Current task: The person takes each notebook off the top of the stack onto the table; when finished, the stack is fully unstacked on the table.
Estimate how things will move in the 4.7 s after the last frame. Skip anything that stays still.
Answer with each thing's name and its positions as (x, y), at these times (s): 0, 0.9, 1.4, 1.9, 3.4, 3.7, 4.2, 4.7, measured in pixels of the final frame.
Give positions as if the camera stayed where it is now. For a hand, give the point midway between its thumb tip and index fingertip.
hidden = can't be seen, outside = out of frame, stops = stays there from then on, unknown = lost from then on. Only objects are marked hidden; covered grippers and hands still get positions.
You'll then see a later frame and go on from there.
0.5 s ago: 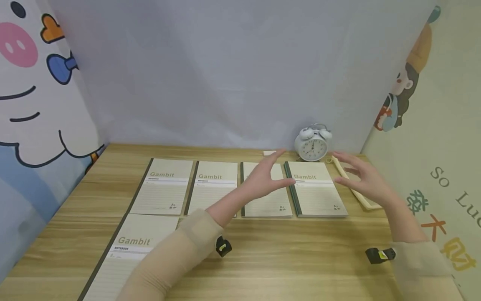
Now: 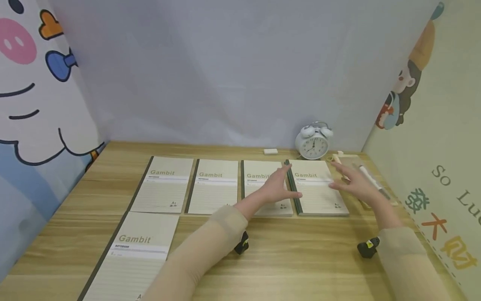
beige Gambit notebook: (316, 186) (316, 186) (320, 184) (321, 182) (305, 158) (296, 156) (278, 158) (249, 180)
left hand: (290, 177) (293, 183) (295, 180) (296, 176) (277, 153) (266, 150) (249, 151) (224, 165)
right hand: (321, 171) (319, 180) (322, 177) (327, 172) (318, 152) (311, 150) (295, 148) (269, 166)

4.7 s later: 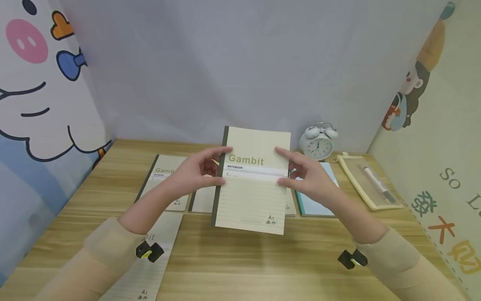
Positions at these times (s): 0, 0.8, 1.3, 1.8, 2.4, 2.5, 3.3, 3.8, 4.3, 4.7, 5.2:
beige Gambit notebook: (253, 179) (221, 234) (213, 254) (210, 261) stops
left hand: (228, 164) (203, 206) (197, 228) (195, 236) (195, 231) (198, 226) (238, 190) (268, 181) (290, 170) (296, 174) (299, 182)
right hand: (272, 166) (241, 210) (233, 228) (229, 235) (228, 232) (229, 228) (278, 188) (322, 167) (334, 165) (333, 169) (326, 175)

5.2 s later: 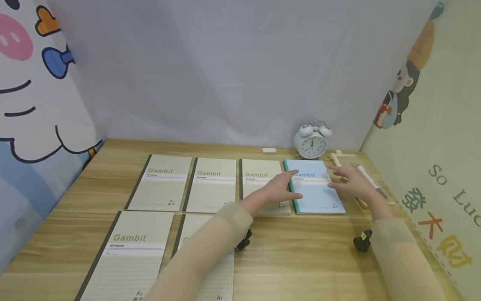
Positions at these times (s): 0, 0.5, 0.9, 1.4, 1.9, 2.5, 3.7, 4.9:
blue Gambit notebook: (313, 186) (313, 187) (314, 186) (315, 185) (317, 183) (315, 181) (308, 183) (285, 233)
left hand: (294, 180) (291, 182) (289, 181) (290, 181) (293, 177) (289, 175) (282, 171) (257, 214)
right hand: (320, 174) (317, 178) (317, 179) (318, 178) (324, 173) (323, 170) (314, 167) (297, 203)

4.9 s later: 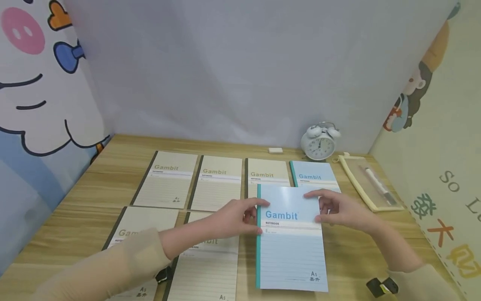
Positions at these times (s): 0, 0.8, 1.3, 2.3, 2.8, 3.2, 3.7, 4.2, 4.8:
blue Gambit notebook: (290, 235) (280, 262) stops
blue Gambit notebook: (316, 179) (316, 179) (316, 179) (316, 179) (316, 179) (316, 179) (320, 188) (321, 189) (325, 187)
left hand: (263, 214) (254, 239) (255, 238) (286, 194) (291, 184) (292, 187) (293, 189) (294, 188) (299, 182)
right hand: (303, 205) (290, 231) (288, 230) (324, 181) (328, 181) (325, 185) (323, 186) (323, 185) (329, 180)

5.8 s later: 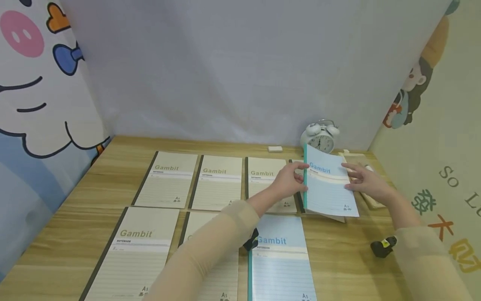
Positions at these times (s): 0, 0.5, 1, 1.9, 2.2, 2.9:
blue Gambit notebook: (330, 182) (333, 181) (337, 185) (350, 230) (350, 251) (349, 259)
left hand: (302, 176) (308, 174) (306, 174) (314, 210) (314, 224) (313, 236)
right hand: (334, 173) (336, 172) (343, 175) (353, 202) (352, 215) (347, 231)

